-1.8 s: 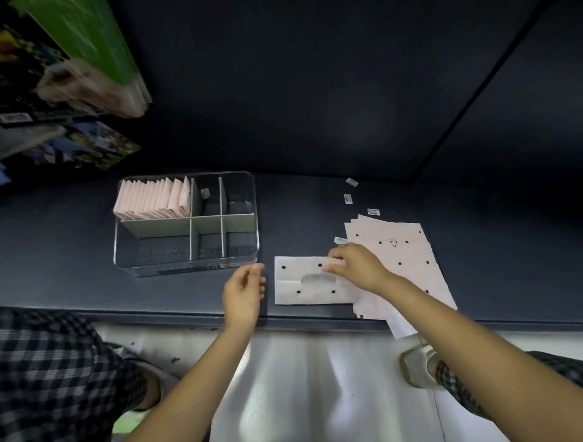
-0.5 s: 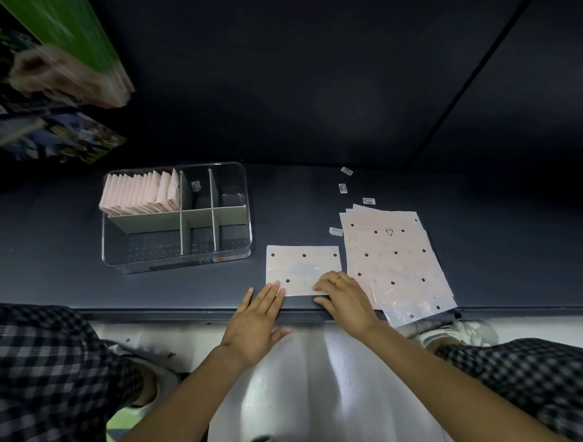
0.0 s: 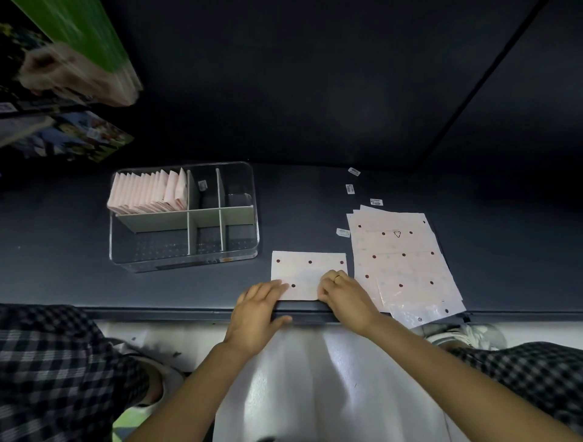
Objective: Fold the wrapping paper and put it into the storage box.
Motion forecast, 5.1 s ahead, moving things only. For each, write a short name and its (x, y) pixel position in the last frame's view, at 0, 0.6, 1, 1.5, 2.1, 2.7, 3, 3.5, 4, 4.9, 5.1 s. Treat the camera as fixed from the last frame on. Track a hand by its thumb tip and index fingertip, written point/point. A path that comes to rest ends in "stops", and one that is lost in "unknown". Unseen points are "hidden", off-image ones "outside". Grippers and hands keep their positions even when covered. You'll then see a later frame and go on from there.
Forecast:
pink dotted wrapping paper: (309, 275) (302, 287) (303, 287) (308, 287) (302, 298) (319, 271) (323, 271) (324, 293) (311, 290) (284, 259) (271, 253)
left hand: (292, 311)/(289, 280) (274, 292)/(271, 294) (273, 291)/(263, 299) (295, 300)/(296, 276) (299, 319)/(306, 308) (307, 252)/(327, 254) (307, 264)/(316, 265) (296, 265)/(308, 267) (297, 258)/(306, 259) (272, 265)/(273, 263) (260, 267)/(260, 261)
right hand: (332, 293)/(324, 296) (309, 266)/(310, 254) (318, 297)/(319, 285) (327, 277)/(333, 275) (326, 280)/(329, 288) (322, 254)/(315, 254) (324, 262)/(325, 264) (336, 266)/(331, 266) (336, 259)/(322, 254) (302, 269)/(299, 271) (290, 261)/(286, 261)

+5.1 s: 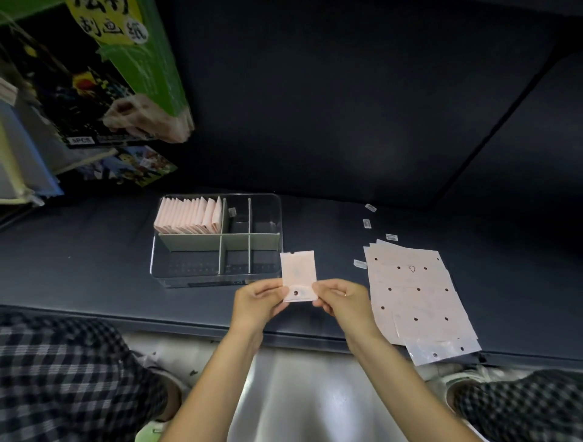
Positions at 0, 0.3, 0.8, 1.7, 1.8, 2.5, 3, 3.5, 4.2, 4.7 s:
pink dotted wrapping paper: (299, 276) (263, 259) (229, 251) (227, 256) (228, 257) (234, 259) stops
pink dotted wrapping paper: (421, 300) (421, 300) (421, 300) (421, 300) (421, 300) (420, 307) (358, 310) (334, 310) (329, 313) (328, 314)
left hand: (286, 289)/(287, 283) (253, 272)/(250, 265) (219, 270)/(220, 262) (222, 248)/(224, 240) (223, 248)/(224, 241) (316, 326)/(319, 306) (332, 341)/(344, 297) (308, 306)/(311, 312) (312, 384)/(322, 353) (307, 342)/(309, 336)
right hand: (315, 285)/(312, 285) (274, 266)/(273, 271) (235, 254)/(233, 259) (227, 263)/(228, 274) (228, 266)/(229, 269) (415, 326)/(419, 318) (344, 327)/(353, 341) (383, 289)/(361, 299) (359, 331)/(369, 313) (355, 362)/(360, 349)

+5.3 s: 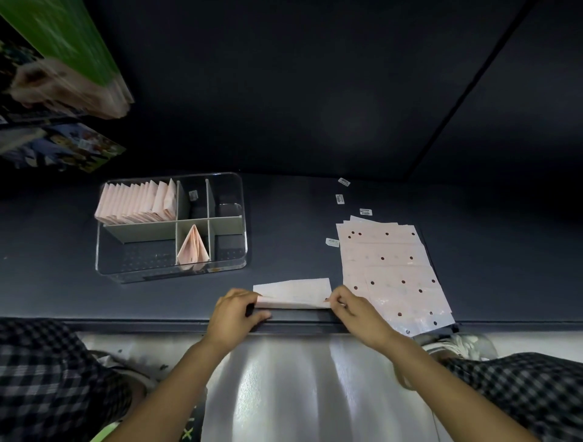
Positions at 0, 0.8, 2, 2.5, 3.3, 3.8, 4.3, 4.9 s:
pink dotted wrapping paper: (192, 248) (192, 248) (192, 248) (192, 248) (192, 248) (192, 248) (192, 248) (195, 236)
pink dotted wrapping paper: (292, 294) (285, 299) (303, 278) (309, 279) (308, 300) (306, 290) (281, 267) (238, 252)
left hand: (270, 308)/(263, 301) (288, 323)/(286, 293) (299, 265)/(311, 265) (290, 273)/(291, 270) (294, 263)/(302, 271) (302, 279)/(303, 281) (271, 274)/(273, 274) (199, 236)/(199, 232)
right hand: (330, 301)/(332, 307) (317, 291)/(324, 299) (306, 267)/(305, 284) (313, 271)/(303, 275) (321, 270)/(306, 272) (316, 265)/(310, 269) (294, 274)/(287, 282) (251, 261)/(245, 265)

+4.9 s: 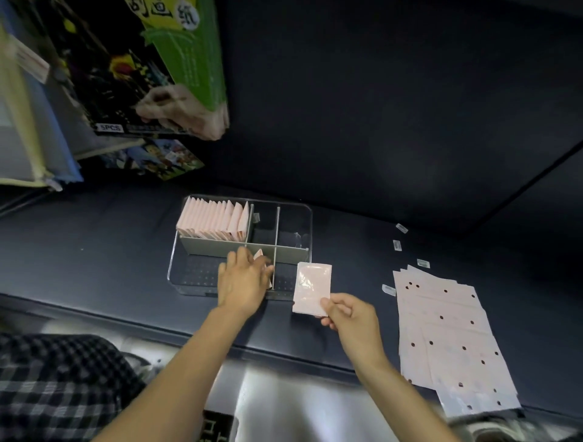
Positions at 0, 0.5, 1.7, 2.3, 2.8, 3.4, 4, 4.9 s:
pink dotted wrapping paper: (261, 261) (250, 255) (245, 258) (249, 270) stops
pink dotted wrapping paper: (312, 289) (269, 260) (251, 263) (262, 270) stops
pink dotted wrapping paper: (454, 337) (454, 337) (454, 337) (448, 338) (401, 330) (364, 353) (348, 343) (348, 353)
left hand: (269, 263)/(266, 258) (250, 268)/(252, 265) (246, 262)/(245, 269) (313, 310)/(317, 302) (355, 376)/(362, 335) (334, 350)/(337, 351) (334, 394)/(343, 351) (312, 341)/(316, 350)
right hand: (323, 300)/(319, 304) (279, 264)/(281, 271) (253, 274)/(253, 279) (424, 377)/(433, 358) (392, 358)/(392, 359) (423, 335)/(404, 336) (374, 379)/(370, 353) (380, 356)/(389, 362)

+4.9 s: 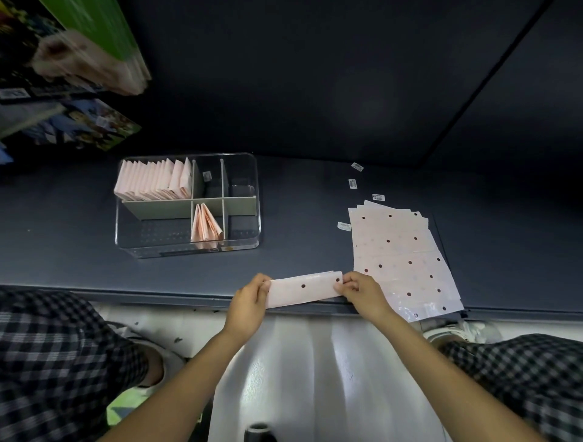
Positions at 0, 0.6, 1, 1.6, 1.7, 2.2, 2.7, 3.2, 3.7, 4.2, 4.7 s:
pink dotted wrapping paper: (200, 225) (200, 225) (200, 225) (200, 225) (200, 225) (200, 225) (200, 225) (200, 225) (200, 225) (197, 215) (195, 213)
pink dotted wrapping paper: (211, 223) (211, 223) (211, 223) (211, 223) (211, 223) (211, 223) (211, 223) (211, 223) (211, 223) (201, 214) (199, 213)
pink dotted wrapping paper: (305, 288) (294, 292) (304, 268) (317, 265) (317, 264) (320, 286) (314, 289) (324, 278) (296, 253) (243, 222) (216, 215)
left hand: (266, 281)/(271, 288) (295, 325)/(294, 293) (294, 259)/(306, 268) (301, 263)/(308, 264) (299, 266)/(304, 265) (292, 258)/(303, 254) (303, 259)/(307, 267) (310, 280)/(313, 283) (258, 243)/(264, 245) (204, 220)/(201, 224) (202, 226)/(205, 223)
right hand: (334, 285)/(340, 288) (324, 290)/(331, 282) (329, 246)/(321, 253) (320, 258)/(316, 262) (321, 260)/(317, 262) (334, 261)/(326, 263) (333, 256)/(319, 249) (333, 252)/(331, 252) (306, 260)/(303, 266) (248, 229)/(246, 233) (217, 220)/(217, 224)

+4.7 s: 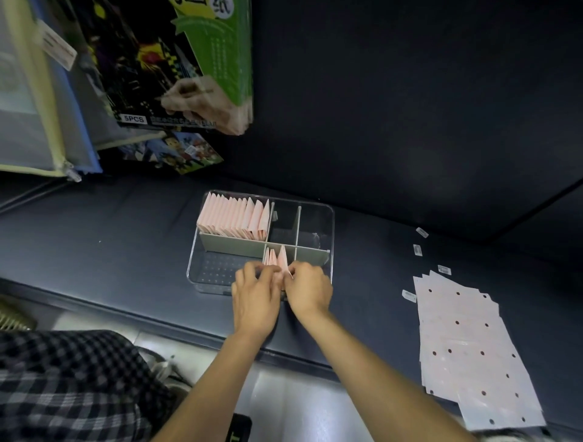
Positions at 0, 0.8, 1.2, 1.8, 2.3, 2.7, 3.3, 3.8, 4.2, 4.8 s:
pink dotted wrapping paper: (475, 350) (472, 345) (466, 346) (410, 340) (373, 354) (366, 351) (359, 354) (363, 354) (362, 344) (361, 349)
left hand: (276, 274)/(276, 270) (295, 287)/(295, 276) (349, 376)/(351, 348) (380, 385)/(385, 334) (344, 355)/(347, 353) (347, 361)/(345, 338) (323, 414)/(345, 387) (355, 368)/(346, 366) (337, 339)/(329, 319) (358, 371)/(368, 352)
right hand: (290, 270)/(288, 273) (439, 373)/(449, 345) (450, 383)/(448, 370) (398, 362)/(400, 369) (437, 323)/(413, 332) (405, 362)/(410, 347) (400, 366)/(408, 352) (400, 379)/(391, 369) (398, 350)/(407, 367) (396, 345)/(395, 350)

